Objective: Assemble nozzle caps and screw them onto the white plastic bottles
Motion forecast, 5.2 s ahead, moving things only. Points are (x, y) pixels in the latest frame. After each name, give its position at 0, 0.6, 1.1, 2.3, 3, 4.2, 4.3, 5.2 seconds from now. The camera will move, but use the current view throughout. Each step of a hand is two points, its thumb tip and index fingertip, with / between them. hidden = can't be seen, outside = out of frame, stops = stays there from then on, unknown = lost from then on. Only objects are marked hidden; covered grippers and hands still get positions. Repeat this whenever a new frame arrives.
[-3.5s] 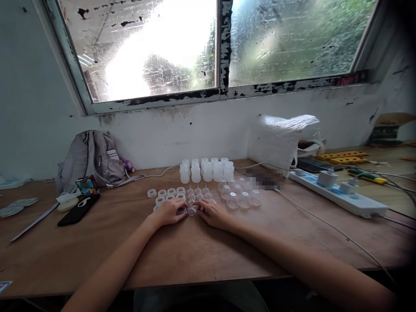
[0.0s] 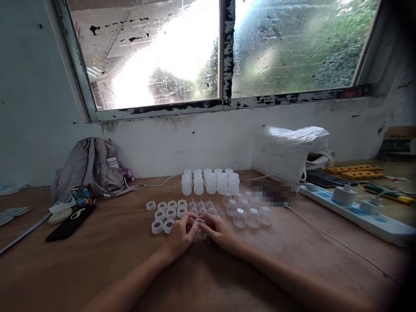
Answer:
white plastic screw ring: (198, 224) (199, 227) (199, 228) (198, 228) (197, 219) (210, 206) (208, 208) (204, 216)
clear silicone nozzle: (198, 224) (199, 225) (198, 225) (200, 224) (202, 218) (214, 205) (213, 207) (208, 215)
white plastic bottle: (187, 185) (187, 185) (187, 185) (187, 185) (187, 185) (192, 219) (195, 223) (195, 221)
left hand: (198, 224)/(199, 220) (198, 222)/(196, 227) (198, 225)/(196, 227) (200, 230)/(199, 224) (202, 224)/(200, 214) (194, 209)/(193, 198) (197, 215)/(195, 203) (194, 231)/(198, 213)
right hand: (201, 224)/(198, 224) (201, 222)/(200, 227) (200, 226)/(200, 227) (202, 220)/(202, 225) (206, 212)/(209, 219) (217, 200)/(218, 205) (216, 201)/(217, 205) (208, 221)/(204, 211)

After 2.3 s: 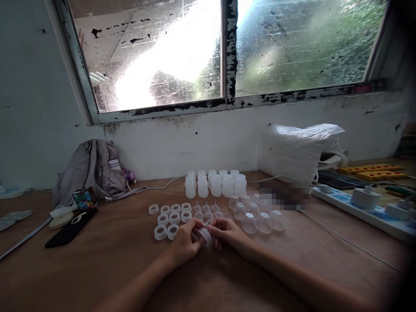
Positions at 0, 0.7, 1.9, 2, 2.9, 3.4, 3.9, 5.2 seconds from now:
white plastic screw ring: (205, 235) (204, 225) (217, 211) (215, 213) (210, 222) (212, 230) (210, 222) (208, 221)
clear silicone nozzle: (207, 231) (209, 224) (221, 210) (220, 212) (216, 221) (218, 228) (216, 221) (213, 219)
white plastic bottle: (190, 187) (190, 187) (199, 226) (201, 231) (201, 228) (202, 234) (200, 226) (202, 226)
left hand: (207, 238)/(206, 231) (209, 231)/(207, 220) (200, 214)/(198, 202) (204, 221)/(201, 208) (200, 238)/(204, 218) (201, 244)/(206, 224) (198, 236)/(203, 214) (202, 235)/(204, 213)
right hand: (209, 227)/(209, 232) (213, 218)/(217, 225) (225, 205)/(226, 210) (224, 206)/(225, 210) (215, 228)/(210, 216) (214, 237)/(211, 226) (219, 226)/(216, 217) (212, 230)/(211, 215)

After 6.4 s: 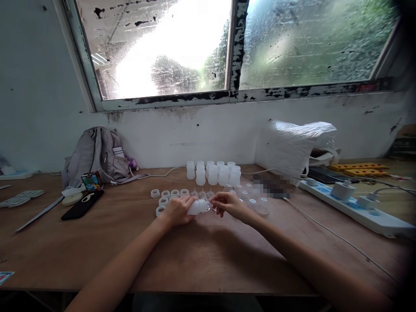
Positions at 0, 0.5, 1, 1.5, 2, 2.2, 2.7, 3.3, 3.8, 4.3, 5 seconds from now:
clear dome cap: (240, 205) (240, 205) (240, 205) (240, 205) (240, 205) (240, 205) (240, 205) (240, 205) (240, 205) (234, 207) (217, 202)
left hand: (193, 215)/(197, 200) (196, 217)/(201, 202) (197, 216)/(201, 202) (197, 218)/(201, 203) (202, 215)/(203, 200) (202, 213)/(203, 199) (198, 217)/(202, 202) (199, 217)/(203, 203) (198, 214)/(199, 200) (198, 216)/(200, 202) (202, 216)/(204, 197)
right hand: (212, 202)/(211, 203) (210, 203)/(212, 209) (210, 209)/(210, 206) (210, 205)/(216, 216) (213, 200)/(223, 216) (213, 199)/(223, 214) (207, 212)/(205, 205) (208, 207)/(208, 207) (223, 192)/(225, 188) (225, 200)/(226, 198) (211, 204)/(209, 197)

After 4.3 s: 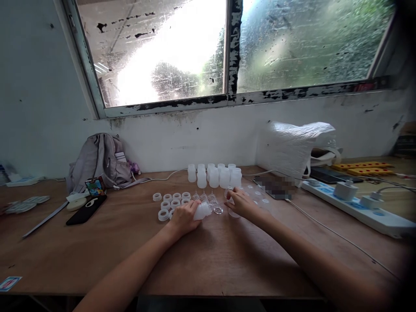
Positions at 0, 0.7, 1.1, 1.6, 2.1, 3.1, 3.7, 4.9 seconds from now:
white plastic screw ring: (206, 209) (206, 207) (204, 207) (205, 209) (206, 209) (206, 209) (190, 178) (176, 165)
clear silicone nozzle: (211, 207) (210, 203) (208, 204) (210, 208) (212, 208) (212, 207) (192, 172) (176, 160)
white plastic bottle: (199, 212) (200, 213) (199, 213) (198, 212) (197, 211) (197, 213) (185, 190) (176, 175)
clear dome cap: (234, 209) (216, 204) (214, 205) (211, 208) (212, 208) (213, 207) (192, 173) (176, 161)
left hand: (200, 218)/(201, 204) (204, 219)/(205, 200) (204, 219)/(203, 202) (205, 223)/(203, 204) (203, 221)/(202, 206) (205, 223)/(202, 205) (193, 193)/(185, 184) (181, 174)/(175, 171)
right hand: (226, 202)/(227, 200) (212, 207)/(210, 199) (210, 212)/(209, 200) (214, 215)/(208, 201) (212, 206)/(209, 201) (212, 212)/(208, 203) (207, 207)/(203, 204) unknown

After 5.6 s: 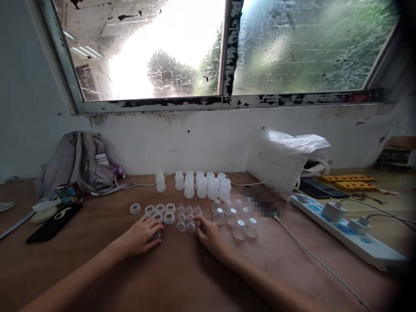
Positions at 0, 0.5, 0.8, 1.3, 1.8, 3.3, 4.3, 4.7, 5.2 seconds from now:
white plastic screw ring: (157, 232) (182, 218) (187, 233) (188, 238) (191, 226) (190, 230) stops
clear silicone nozzle: (191, 226) (187, 237) (188, 238) (188, 237) (191, 226) (189, 231) stops
left hand: (160, 240)/(164, 232) (187, 231)/(188, 219) (192, 247)/(193, 231) (188, 232)/(188, 234) (187, 227)/(188, 222) (191, 236)/(191, 228) (190, 232)/(192, 233) (190, 230)/(191, 230) (190, 235)/(192, 233)
right hand: (197, 226)/(192, 221) (189, 239)/(189, 234) (197, 238)/(190, 233) (198, 238)/(189, 230) (192, 228)/(194, 234) (195, 234)/(191, 230) (193, 233)/(195, 238) (193, 229)/(193, 231) (194, 233)/(194, 234)

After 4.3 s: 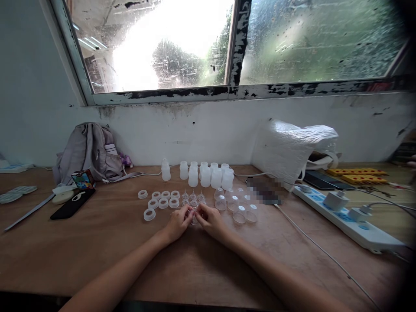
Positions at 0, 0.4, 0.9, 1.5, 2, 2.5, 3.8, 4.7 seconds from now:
left hand: (194, 213)/(195, 214) (193, 211)/(195, 212) (193, 215)/(195, 214) (193, 214)/(197, 205) (197, 217)/(199, 206) (200, 219)/(201, 210) (193, 212)/(195, 208) (195, 213)/(197, 209)
right hand: (196, 213)/(198, 218) (196, 210)/(196, 213) (197, 214)/(197, 215) (195, 214)/(196, 207) (197, 215)/(197, 208) stops

